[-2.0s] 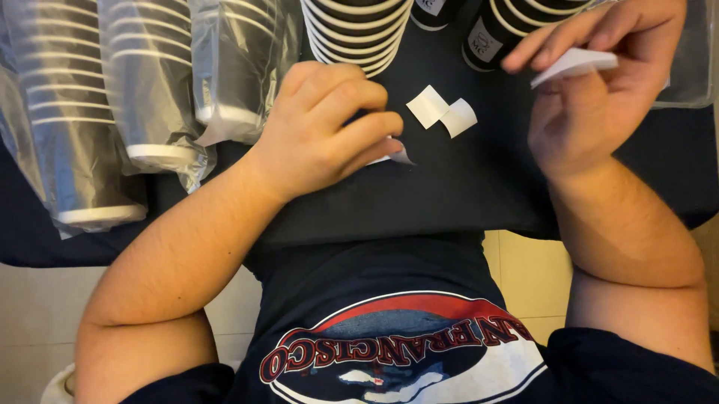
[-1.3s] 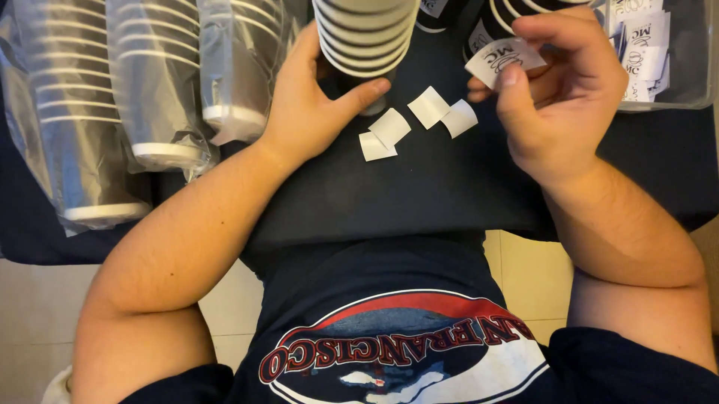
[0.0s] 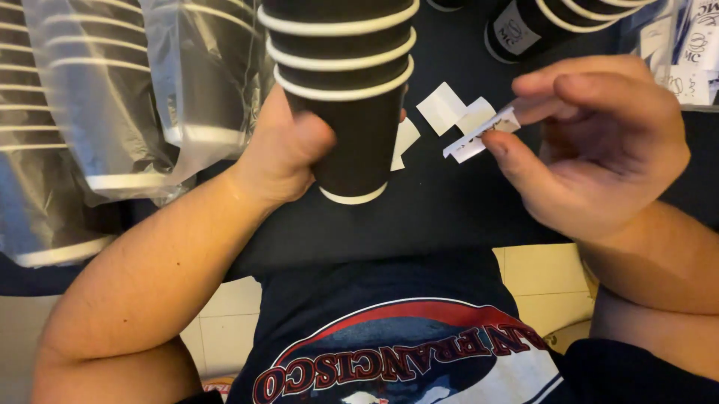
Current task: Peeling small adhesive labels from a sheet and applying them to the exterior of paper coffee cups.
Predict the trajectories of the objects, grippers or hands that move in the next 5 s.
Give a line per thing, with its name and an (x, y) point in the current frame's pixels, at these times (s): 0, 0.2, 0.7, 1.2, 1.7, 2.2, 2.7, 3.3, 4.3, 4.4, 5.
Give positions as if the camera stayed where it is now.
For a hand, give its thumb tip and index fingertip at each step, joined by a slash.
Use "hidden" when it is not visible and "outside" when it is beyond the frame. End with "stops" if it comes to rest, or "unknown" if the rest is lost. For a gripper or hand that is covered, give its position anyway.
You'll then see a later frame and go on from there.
stack of black paper cups: (342, 50) (368, 61) (338, 48) (367, 53) (359, 30) (395, 38) (399, 43) (403, 43) (401, 15) (403, 10) (501, 125)
single black paper cup: (351, 140) (364, 153) (347, 141) (364, 153) (364, 148) (384, 158) (386, 162) (389, 161) (391, 167) (393, 164) (395, 214)
white MC logo label: (481, 135) (476, 133) (475, 142) (465, 145) (464, 152) (411, 177) (401, 175) (405, 165) (397, 171) (399, 168) (407, 230)
left hand: (334, 128)/(373, 65) (357, 139)/(383, 62) (291, 93)/(362, 61) (312, 104)/(373, 65) (314, 104)/(382, 57) (347, 123)/(388, 59) (356, 133)/(387, 58) (392, 178)/(390, 70) (364, 158)/(403, 89) (376, 174)/(401, 90) (415, 259)/(449, 157)
right hand: (498, 131)/(575, 77) (491, 135)/(562, 93) (480, 141)/(535, 123) (465, 152)/(520, 131) (463, 161)/(513, 141) (417, 185)/(440, 168) (424, 174)/(426, 170) (422, 179)/(420, 171) (430, 184)/(460, 129) (423, 188)/(464, 122) (455, 221)/(457, 116)

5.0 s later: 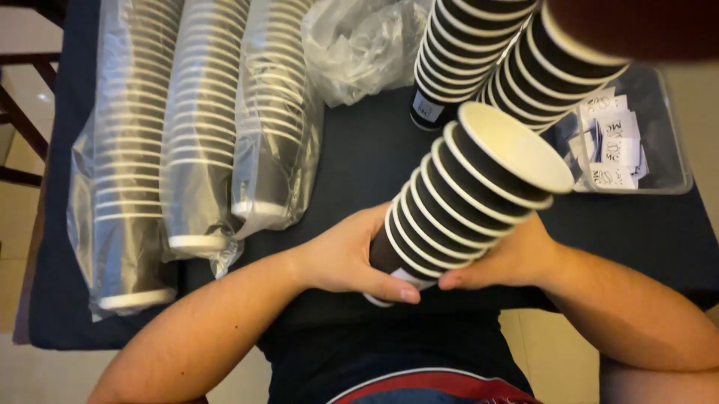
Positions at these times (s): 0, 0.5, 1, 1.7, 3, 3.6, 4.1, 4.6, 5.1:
stack of black paper cups: (472, 196) (589, 219) (590, 231) (592, 253) (432, 183) (355, 117) (367, 116) stops
single black paper cup: (399, 267) (379, 306) (414, 110) (627, 9) (627, 9) (627, 9) (627, 9) hidden hidden
white MC logo label: (409, 279) (364, 327) hidden hidden hidden hidden hidden hidden hidden
white backing paper square: hidden (387, 232) (387, 232) (387, 232) (387, 232) (387, 232) (387, 232) (417, 220) (477, 210)
white backing paper square: (433, 195) (433, 195) (433, 195) (433, 195) (433, 195) (433, 195) (428, 194) (441, 186) (486, 172)
white backing paper square: (460, 205) (460, 205) (460, 205) (460, 205) hidden (458, 202) (452, 213) (468, 215) (485, 216)
left hand: (415, 299)/(437, 220) (364, 330)/(414, 302) (440, 190)/outside (653, 78)/outside (472, 245)/(442, 139) (395, 163)/(316, 65) (394, 161)/(302, 72) (394, 265)/(389, 264) (402, 267)/(414, 261)
right hand: (450, 275)/(443, 193) (609, 255)/(588, 192) unknown

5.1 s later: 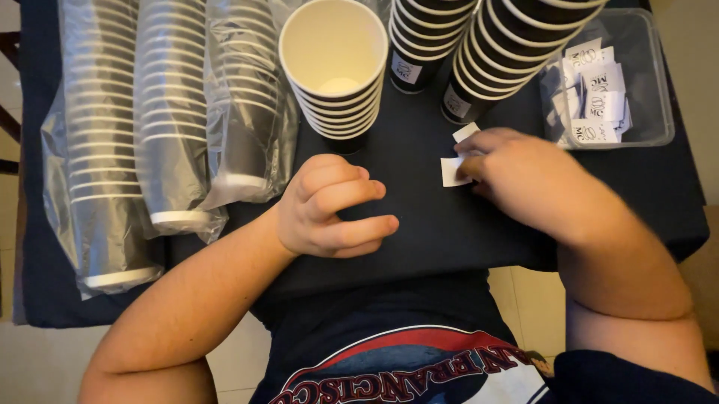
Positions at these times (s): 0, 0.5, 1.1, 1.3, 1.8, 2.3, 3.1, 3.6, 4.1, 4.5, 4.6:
white MC logo label: hidden hidden (600, 95) (607, 81) (654, 42) (402, 177) (400, 198) (395, 194) (398, 200) (406, 208) (407, 210)
white backing paper square: (462, 176) (477, 176) stops
left hand: (380, 233)/(391, 226) (382, 226)/(396, 220) (390, 222)/(408, 217) (392, 222)/(410, 218) (392, 212)/(409, 209) (390, 179)/(391, 169) (383, 182)/(389, 184) (384, 190)/(389, 192) (372, 204)/(391, 198) (387, 214)/(395, 209) (387, 214)/(395, 209)
right hand: (473, 187)/(466, 181) (583, 126)/(594, 92) (589, 110)/(598, 97) (620, 72)/(615, 63) (692, 32)/(684, 9) (404, 171)/(396, 160) (404, 198)/(396, 188) (405, 199)/(397, 197) (403, 212)/(395, 202) (410, 218)/(405, 207) (412, 219)/(406, 208)

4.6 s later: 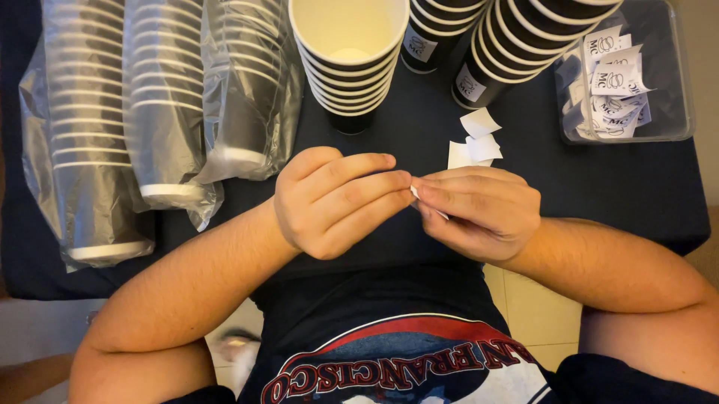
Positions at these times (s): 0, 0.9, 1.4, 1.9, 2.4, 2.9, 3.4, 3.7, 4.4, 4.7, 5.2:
white MC logo label: (419, 195) (415, 200) (412, 202) (413, 207) (415, 209) (414, 209) (416, 215) (426, 216) (426, 184) stops
left hand: (402, 199)/(409, 193) (409, 191)/(408, 191) (402, 198)/(404, 193) (406, 204)/(405, 196) (405, 206)/(403, 199) (401, 201)/(404, 199) (406, 214)/(406, 212) (403, 218)/(407, 219) (405, 182)/(409, 176) (407, 183)/(409, 180) (406, 184)/(406, 182)
right hand: (421, 206)/(416, 193) (417, 211)/(412, 204) (416, 213)/(411, 206) (415, 217)/(412, 210) (416, 218)/(413, 212) (417, 216)/(414, 210) (419, 222)/(415, 214) (421, 217)/(419, 208) (420, 181)/(412, 148) (414, 182)/(408, 157) (414, 183)/(412, 151)

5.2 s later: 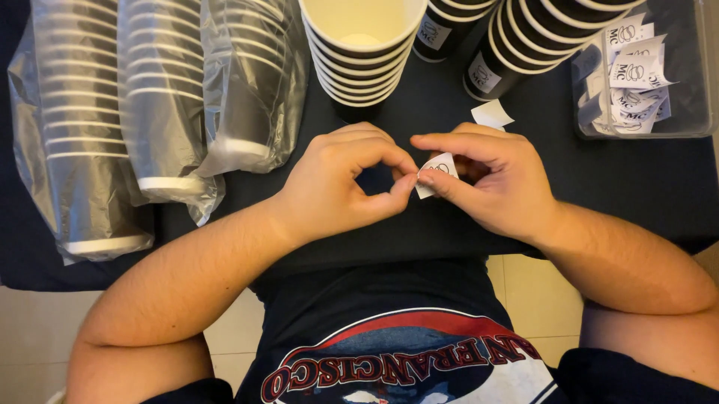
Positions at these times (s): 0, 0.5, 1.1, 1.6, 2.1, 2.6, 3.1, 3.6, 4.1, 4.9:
right hand: (421, 176)/(420, 143) (420, 173)/(416, 141) (421, 177)/(416, 146) (422, 177)/(416, 145) (422, 177)/(417, 147) (419, 180)/(414, 155) (420, 178)/(418, 159) (421, 180)/(424, 169) (423, 182)/(426, 173) (419, 184)/(423, 180)

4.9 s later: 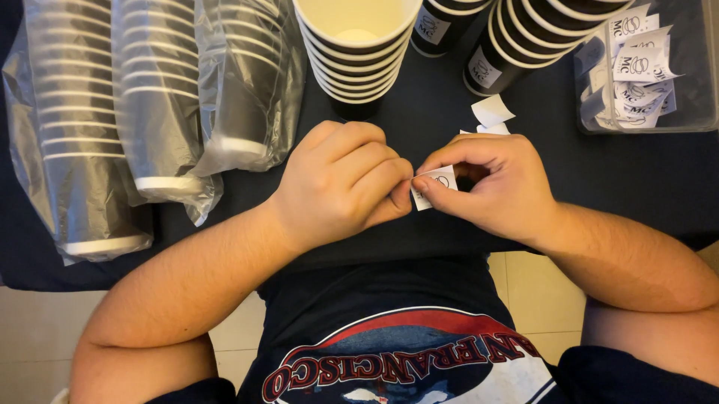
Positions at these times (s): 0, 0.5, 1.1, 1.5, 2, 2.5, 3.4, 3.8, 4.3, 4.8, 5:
white MC logo label: (434, 186) (429, 183) (422, 165) (414, 180) (428, 176) (435, 176) (423, 175) (427, 189) stops
left hand: (411, 172)/(403, 173) (410, 179)/(404, 187) (406, 185)/(413, 194) (399, 181)/(403, 187) (406, 169)/(404, 165) (414, 161)/(411, 153) (409, 169)/(407, 159) (400, 170)/(408, 174) (397, 177)/(415, 176) stops
right hand: (417, 182)/(421, 177) (415, 182)/(419, 168) (433, 178)/(416, 184) (428, 193)/(425, 189) (420, 174)/(425, 164) (442, 164)/(421, 161) (437, 187)/(421, 162) (441, 198)/(425, 176) (441, 203)/(427, 178) stops

